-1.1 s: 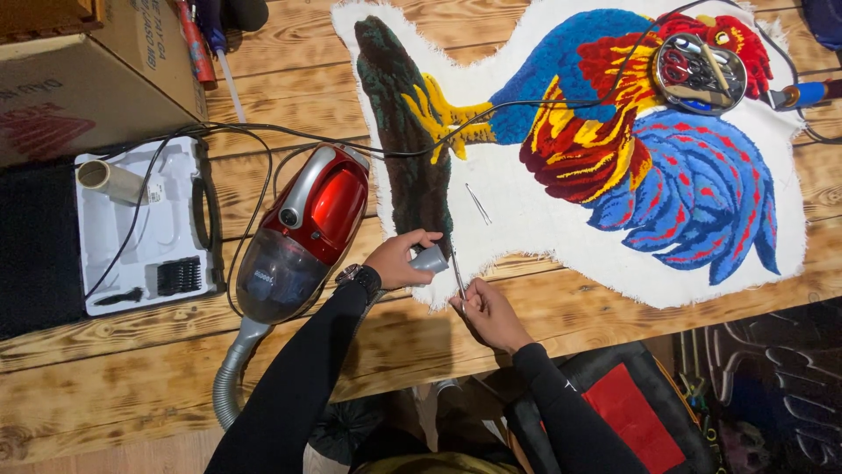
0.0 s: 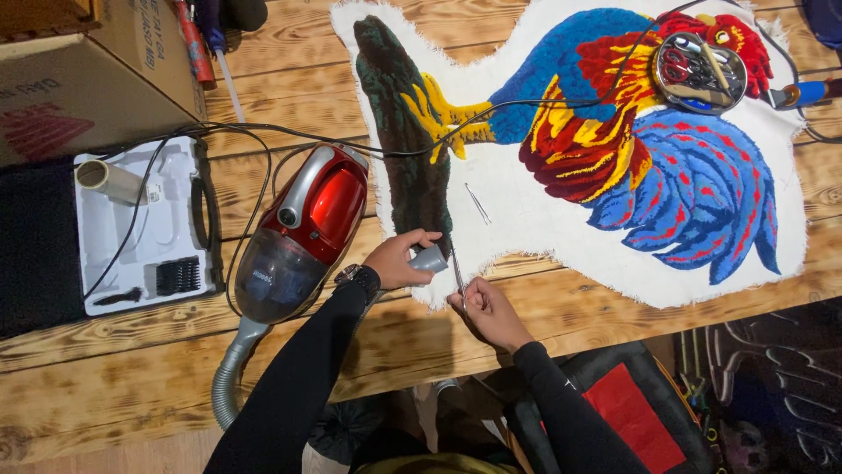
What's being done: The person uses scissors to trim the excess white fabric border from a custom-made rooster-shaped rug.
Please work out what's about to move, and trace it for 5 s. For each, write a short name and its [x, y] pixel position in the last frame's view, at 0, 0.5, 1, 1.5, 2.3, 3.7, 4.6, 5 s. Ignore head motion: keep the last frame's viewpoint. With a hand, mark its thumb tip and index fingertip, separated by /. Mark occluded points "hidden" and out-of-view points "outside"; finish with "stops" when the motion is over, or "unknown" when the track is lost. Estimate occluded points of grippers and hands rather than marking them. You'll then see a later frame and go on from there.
small silver scissors: [459, 280] [458, 278] [457, 278] [460, 273] [496, 219] [526, 200] stops
grey vacuum hose with nozzle: [426, 261] [426, 261] [426, 260] [426, 260] [449, 241] [449, 244] [470, 243] [461, 254]
left hand: [430, 278]/[426, 252] [429, 278]/[426, 252] [429, 277]/[426, 252] [430, 278]/[427, 252] [450, 251]/[446, 227] [471, 255]/[434, 252] [390, 251]/[389, 246] [389, 253]/[384, 230]
right hand: [454, 297]/[468, 305] [452, 296]/[467, 302] [452, 296]/[468, 304] [454, 294]/[469, 300] [492, 240]/[505, 246] [490, 253]/[492, 230] [479, 253]/[482, 249] [473, 258]/[471, 256]

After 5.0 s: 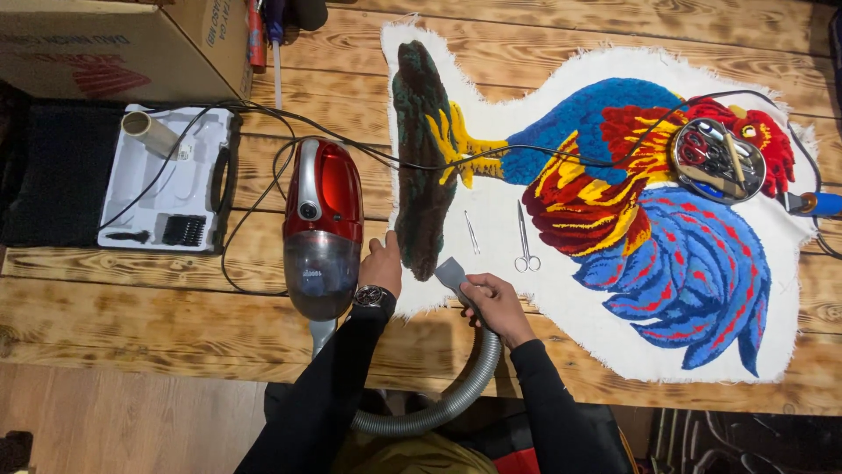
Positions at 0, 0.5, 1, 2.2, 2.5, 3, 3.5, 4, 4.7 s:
grey vacuum hose with nozzle: [454, 278] [455, 280] [457, 267] [465, 262] [451, 287] [457, 261] [457, 303] [455, 279] [503, 269]
left hand: [388, 260]/[389, 237] [443, 240]/[442, 209] [438, 239]/[438, 210] [454, 295]/[428, 233] [450, 311]/[424, 239] [447, 315]/[424, 240] stops
right hand: [464, 285]/[463, 283] [468, 289]/[465, 284] [477, 268]/[469, 265] [488, 267]/[474, 260] [474, 288]/[462, 284] [478, 262]/[463, 256] [480, 305]/[464, 301] [475, 280]/[464, 280] [502, 294]/[510, 278]

